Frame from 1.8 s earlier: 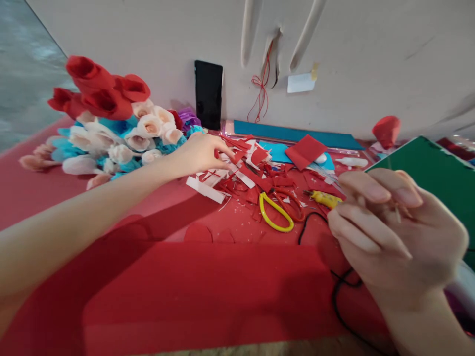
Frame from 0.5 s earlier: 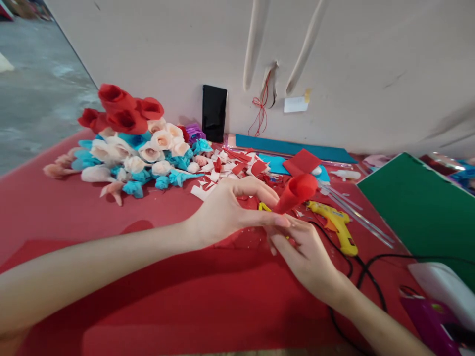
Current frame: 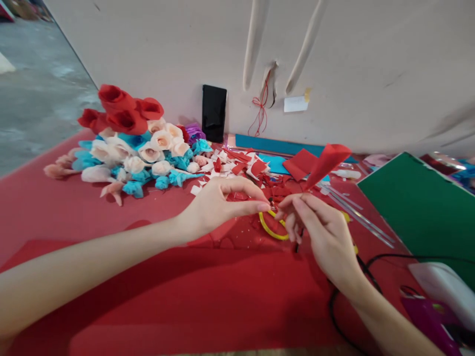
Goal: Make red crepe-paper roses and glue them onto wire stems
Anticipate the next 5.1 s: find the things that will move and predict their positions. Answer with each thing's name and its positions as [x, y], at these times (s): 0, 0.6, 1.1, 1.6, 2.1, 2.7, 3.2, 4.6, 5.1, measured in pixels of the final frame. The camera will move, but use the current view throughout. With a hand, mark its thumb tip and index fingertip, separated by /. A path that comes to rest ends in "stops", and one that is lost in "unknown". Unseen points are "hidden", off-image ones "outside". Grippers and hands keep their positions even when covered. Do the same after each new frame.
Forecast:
red crepe-paper rose on a stem: [327, 163] [357, 148] [359, 149] [360, 149] [353, 150] [294, 171] [240, 207] [236, 211] [237, 212]
left hand: [269, 205]/[266, 208] [261, 202]/[263, 202] [254, 187]/[241, 202] [250, 188]/[238, 207] [242, 182]/[232, 186] [212, 189]/[228, 183] [201, 237]/[208, 236] [199, 239]/[205, 244] [196, 240]/[204, 246]
right hand: [293, 199]/[282, 210] [320, 186]/[306, 197] [318, 186]/[306, 195] [320, 187]/[307, 198] [315, 188]/[302, 199] [279, 207]/[272, 225] [246, 241]/[240, 258] [240, 241]/[242, 258] [240, 241]/[241, 258]

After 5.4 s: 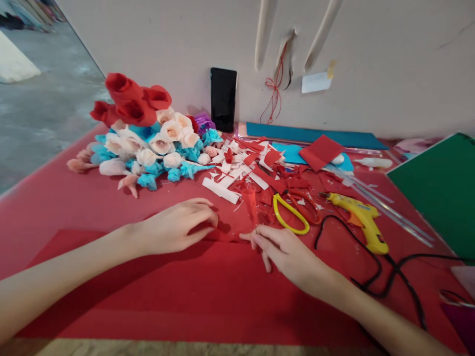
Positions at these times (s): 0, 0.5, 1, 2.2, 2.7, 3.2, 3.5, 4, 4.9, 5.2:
red crepe-paper rose on a stem: [252, 205] [275, 202] [360, 234] [289, 221] [280, 216] [277, 202] [277, 202] [299, 211] [279, 221] [268, 244]
red crepe-paper petal: [220, 232] [232, 223] [282, 206] [276, 213] [272, 209] [288, 203] [291, 208] [286, 217] [299, 228] [281, 246]
left hand: [212, 226]/[216, 229] [227, 204]/[235, 202] [287, 236]/[291, 190] [286, 224]/[310, 207] [288, 232]/[307, 211] [286, 217]/[293, 214] [291, 215]/[298, 212] [292, 243]/[311, 232] [279, 243]/[305, 209] [276, 263]/[309, 222]
right hand: [256, 235]/[257, 255] [262, 235]/[261, 258] [291, 232]/[275, 228] [291, 228]/[286, 238] [292, 233]/[283, 243] [290, 232]/[293, 238] [292, 233]/[302, 249] [311, 238]/[308, 257] [293, 252]/[296, 270] [291, 262]/[303, 283]

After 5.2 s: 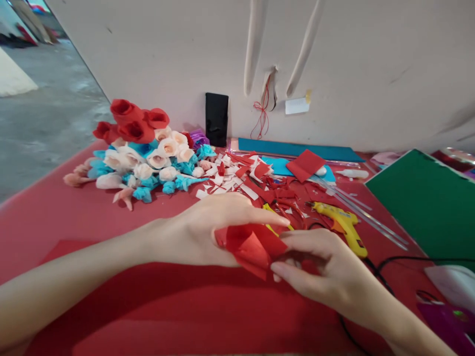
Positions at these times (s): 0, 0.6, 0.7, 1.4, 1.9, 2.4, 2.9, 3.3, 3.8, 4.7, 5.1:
red crepe-paper rose on a stem: [251, 247] [261, 264] [261, 263] [278, 258] [264, 251] [266, 244] [266, 239] [271, 247] [268, 248] [256, 258] [256, 260]
yellow hot glue gun: [343, 221] [343, 221] [343, 221] [343, 221] [343, 221] [345, 222] [344, 229] [343, 240] [342, 245] stops
left hand: [257, 263]/[282, 226] [261, 264]/[270, 265] [260, 263]/[269, 264] [261, 263]/[270, 260] [257, 252]/[262, 256] [258, 246]/[263, 244] [258, 241]/[262, 240] [258, 249]/[261, 250] [258, 244]/[262, 249] [258, 238]/[262, 244] [256, 239]/[261, 247]
right hand: [271, 263]/[281, 281] [281, 263]/[279, 273] [280, 262]/[275, 269] [285, 262]/[278, 263] [319, 233]/[307, 227] [355, 231]/[355, 241] unknown

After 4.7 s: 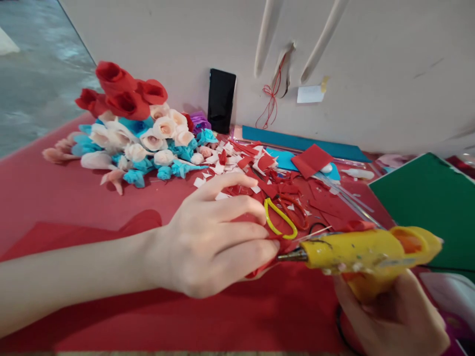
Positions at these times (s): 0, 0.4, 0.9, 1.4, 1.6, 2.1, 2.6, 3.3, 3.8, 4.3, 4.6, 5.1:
red crepe-paper rose on a stem: [266, 264] [265, 266] [261, 265] [260, 262] [260, 262] [261, 264] [257, 250] [259, 246] [267, 269] [266, 291] [265, 294] [275, 287]
yellow hot glue gun: [369, 257] [370, 258] [385, 256] [393, 258] [388, 257] [392, 256] [397, 255] [357, 222] [383, 242] stops
left hand: [271, 242]/[271, 247] [268, 243]/[270, 250] [270, 245]/[272, 242] [278, 249]/[273, 244] [278, 251]/[273, 246] [275, 255]/[273, 246] [277, 246]/[271, 241] [273, 244]/[273, 238] [289, 268]/[285, 257] [284, 291]/[290, 276] [278, 290]/[289, 282] [273, 281]/[292, 283]
right hand: [337, 271]/[368, 294] [335, 272]/[372, 301] [346, 264]/[374, 290] [347, 266]/[379, 291] [348, 267]/[378, 295] unknown

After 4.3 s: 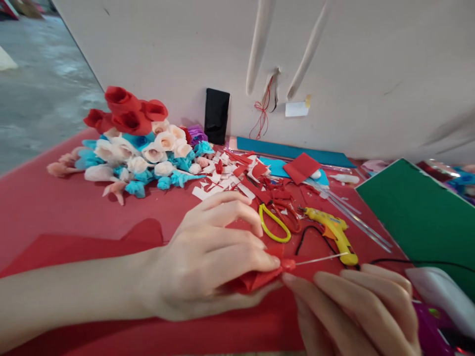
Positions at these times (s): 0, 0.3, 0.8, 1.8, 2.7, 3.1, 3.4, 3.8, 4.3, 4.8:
red crepe-paper rose on a stem: [256, 278] [256, 283] [265, 277] [262, 237] [274, 228] stops
left hand: [271, 277]/[275, 264] [266, 278]/[274, 269] [263, 272]/[278, 271] [273, 263]/[290, 198] [266, 250]/[268, 251] [265, 249]/[274, 249] [261, 246]/[277, 248] [263, 254]/[278, 251] [265, 255]/[278, 249] [269, 254]/[276, 252]

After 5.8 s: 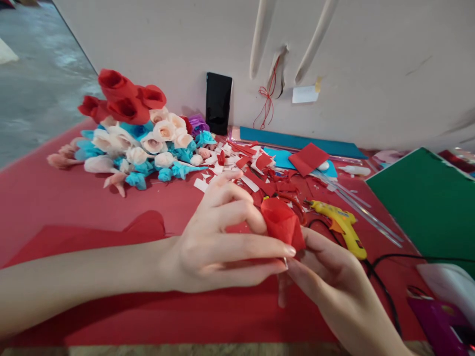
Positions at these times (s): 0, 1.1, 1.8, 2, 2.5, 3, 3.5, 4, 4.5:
red crepe-paper rose on a stem: [281, 222] [297, 212] [316, 195] [317, 194] [317, 194] [318, 194] [314, 194] stops
left hand: [281, 256]/[291, 250] [279, 239]/[274, 240] [278, 228]/[284, 218] [277, 228]/[278, 217] [267, 221]/[281, 215] [246, 210]/[247, 233] [271, 215]/[273, 219] [271, 216]/[278, 207] [259, 218]/[277, 208]
right hand: [271, 262]/[275, 252] [288, 239]/[283, 235] [306, 218]/[303, 224] [310, 218]/[306, 226] [307, 217]/[303, 224] [311, 221]/[306, 226] [308, 219]/[301, 222] stops

